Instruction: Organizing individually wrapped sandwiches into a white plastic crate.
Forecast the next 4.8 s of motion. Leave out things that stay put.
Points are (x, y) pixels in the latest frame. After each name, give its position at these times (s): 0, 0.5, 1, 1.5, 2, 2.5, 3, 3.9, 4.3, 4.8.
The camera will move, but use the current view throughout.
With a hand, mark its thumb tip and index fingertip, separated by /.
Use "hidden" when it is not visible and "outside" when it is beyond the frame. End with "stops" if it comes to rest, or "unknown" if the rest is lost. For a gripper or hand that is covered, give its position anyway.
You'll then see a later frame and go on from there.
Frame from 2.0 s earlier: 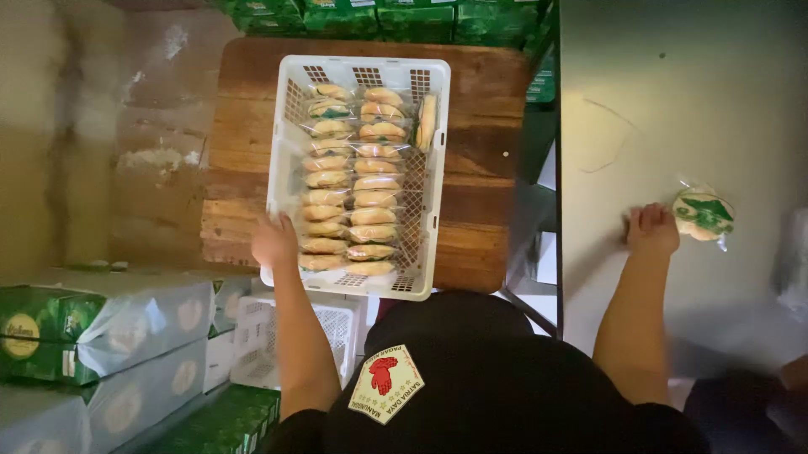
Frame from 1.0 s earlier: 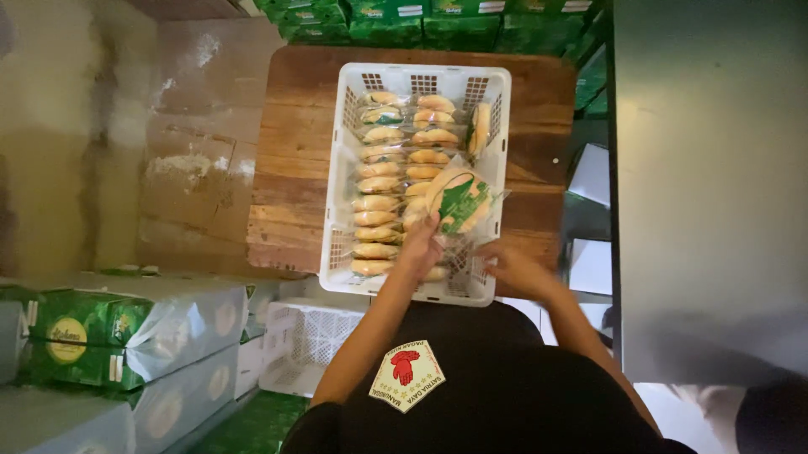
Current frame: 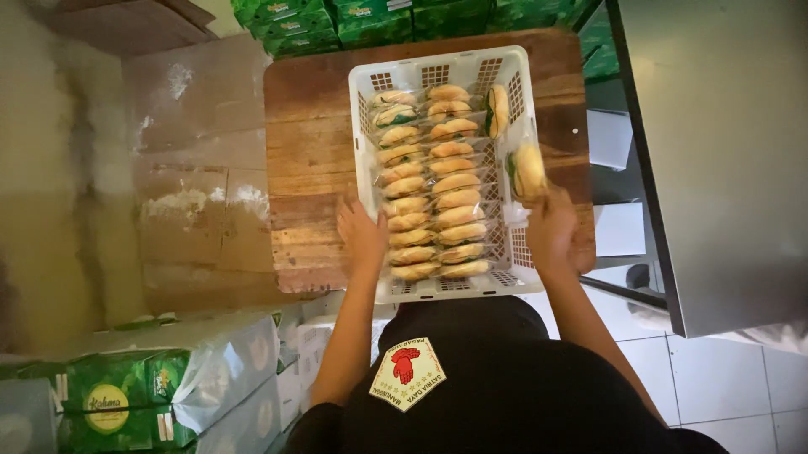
wrapped sandwich: (526, 173) (500, 172) stops
left hand: (383, 211)/(359, 200) (379, 216)/(355, 188) (380, 218)/(355, 193) (384, 218)/(359, 199) (375, 218)/(362, 210) (374, 214)/(363, 211) (381, 216)/(370, 221) (381, 214)/(369, 220) (378, 213)/(369, 218) (371, 209)/(367, 213)
right hand: (537, 197)/(535, 193) (506, 189)/(505, 181) (503, 191)/(499, 182) (502, 193)/(503, 189) (500, 183)/(486, 190) (500, 239)/(493, 221) (571, 237)/(542, 232) (573, 253)/(537, 233) (522, 266)/(513, 240) (496, 240)/(503, 225)

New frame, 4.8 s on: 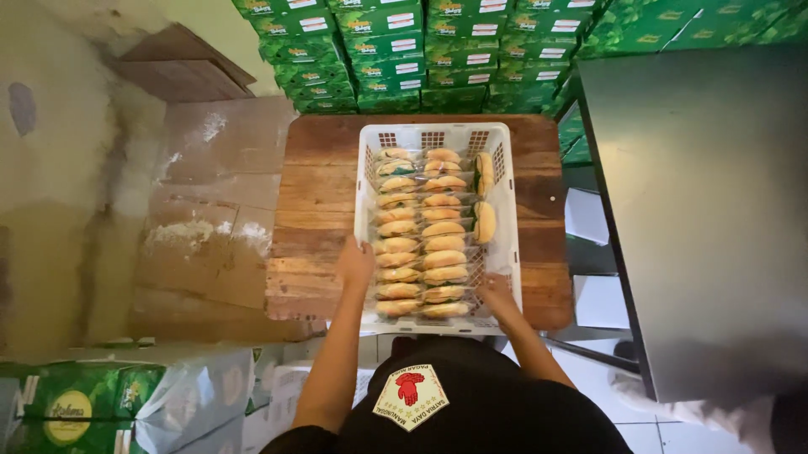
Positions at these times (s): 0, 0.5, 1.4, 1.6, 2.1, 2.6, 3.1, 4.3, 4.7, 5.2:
wrapped sandwich: hidden hidden hidden hidden hidden hidden (764, 196) (764, 196) (772, 199) (726, 251)
left hand: (363, 243)/(358, 247) (362, 244)/(358, 248) (363, 245)/(359, 249) (362, 245)/(358, 248) (364, 247)/(359, 251) (365, 247)/(357, 247) (363, 241)/(359, 245) (521, 259)/(510, 244) (552, 281)/(542, 247) (596, 276)/(596, 246)
right hand: (479, 289)/(487, 276) (478, 293)/(488, 282) (477, 281)/(481, 283) (476, 284)/(482, 279) (501, 269)/(514, 253) (514, 263)/(513, 263) (516, 257)/(517, 268) (695, 242)/(695, 245) (713, 224)/(753, 198) (668, 260)/(685, 259)

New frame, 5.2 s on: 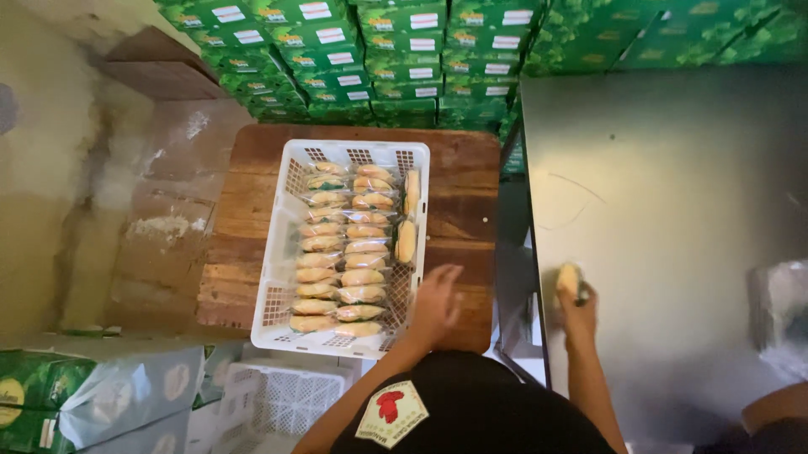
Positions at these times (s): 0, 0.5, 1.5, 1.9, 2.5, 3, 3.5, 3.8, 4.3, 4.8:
white plastic crate: (345, 245) (345, 245) (338, 232) stops
wrapped sandwich: (571, 282) (414, 277) (358, 282) (360, 278) (353, 261) (339, 267) (359, 268) (367, 265) (388, 277) (368, 271)
left hand: (460, 297)/(463, 266) (432, 283)/(427, 274) (258, 271)/(239, 249) (256, 270)/(239, 246) stops
right hand: (558, 284)/(584, 283) (436, 304)/(449, 277) (373, 294)/(394, 282) (369, 285)/(384, 283) (361, 266)/(378, 254) (341, 301)/(350, 276) (349, 295)/(364, 266) (364, 265)/(379, 250) (393, 249)/(397, 252) (361, 261)/(373, 252)

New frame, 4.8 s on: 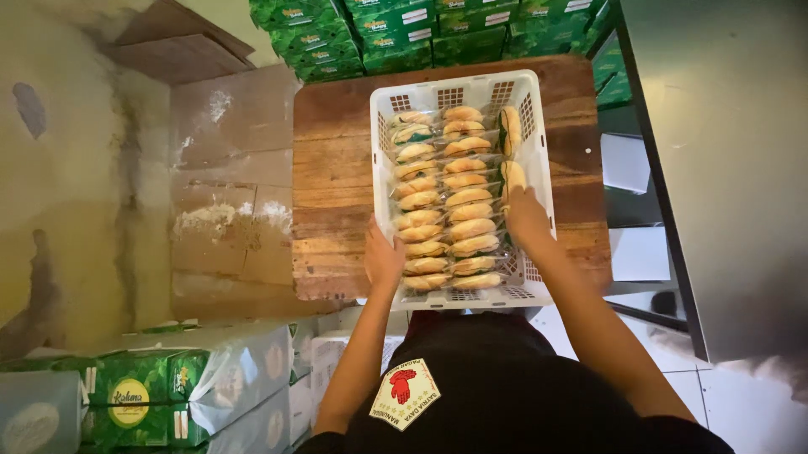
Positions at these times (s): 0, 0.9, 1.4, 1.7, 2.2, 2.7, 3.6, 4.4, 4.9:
wrapped sandwich: hidden outside outside outside outside (670, 226) (512, 252) (511, 261) (510, 264)
left hand: (396, 240)/(373, 217) (402, 236)/(378, 219) (407, 239)/(380, 227) (407, 239)/(384, 236) (405, 238)/(380, 235) (398, 237)/(375, 231) (391, 243)/(372, 230) stops
right hand: (510, 211)/(518, 201) (571, 255)/(551, 238) (789, 181)/(807, 180) (786, 185)/outside outside (691, 229)/(665, 221) (514, 264)/(518, 241) (516, 281)/(524, 271) (517, 262)/(525, 257)

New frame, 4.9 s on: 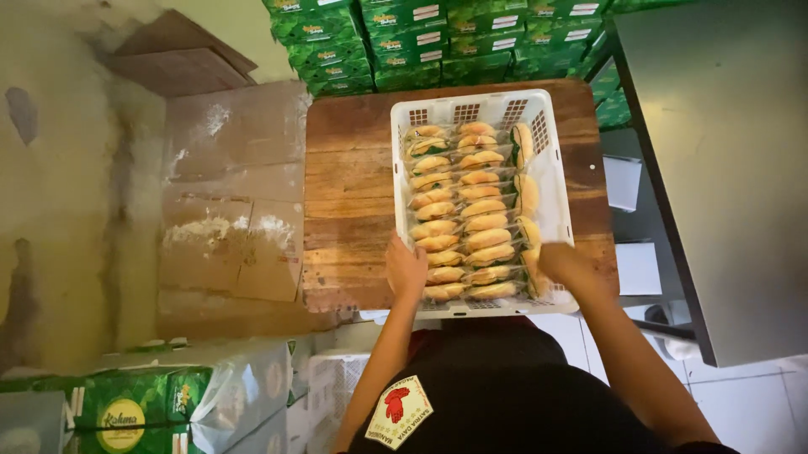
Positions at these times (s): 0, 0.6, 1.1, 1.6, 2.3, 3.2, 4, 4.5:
wrapped sandwich: (521, 145) (522, 136) (517, 135) (519, 124) (522, 141) stops
right hand: (545, 269)/(551, 264) (530, 144)/(541, 123) (521, 140)/(530, 133) (517, 123)/(534, 119) (526, 199)/(538, 190) (535, 225)/(543, 218) (546, 227)/(544, 210) (522, 270)/(538, 266)

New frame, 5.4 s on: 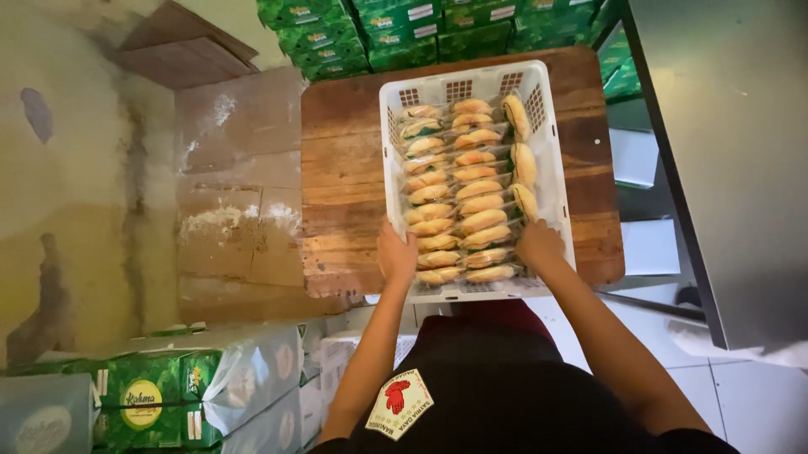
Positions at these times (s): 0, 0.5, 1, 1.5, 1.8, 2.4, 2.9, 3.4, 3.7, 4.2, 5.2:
wrapped sandwich: hidden hidden hidden (798, 130) (798, 130) (798, 130) (798, 141) (696, 183) (556, 210) (468, 222) (400, 107)
left hand: (410, 234)/(388, 218) (412, 235)/(390, 220) (406, 240)/(381, 213) (449, 252)/(440, 225) (446, 250)/(440, 225) (458, 253)/(443, 238) (449, 252)/(446, 245) (580, 262)/(544, 209) (527, 246)/(528, 218) (447, 217)/(444, 217) (402, 217)/(377, 189)
right hand: (522, 239)/(532, 232) (518, 202)/(521, 186) (507, 262)/(520, 236) (552, 261)/(562, 251) (551, 260)/(558, 255) (780, 190)/(776, 189) (792, 156)/(790, 160) (673, 189)/(670, 165) (526, 237)/(516, 226) (479, 226)/(477, 224) (421, 127)/(429, 103)

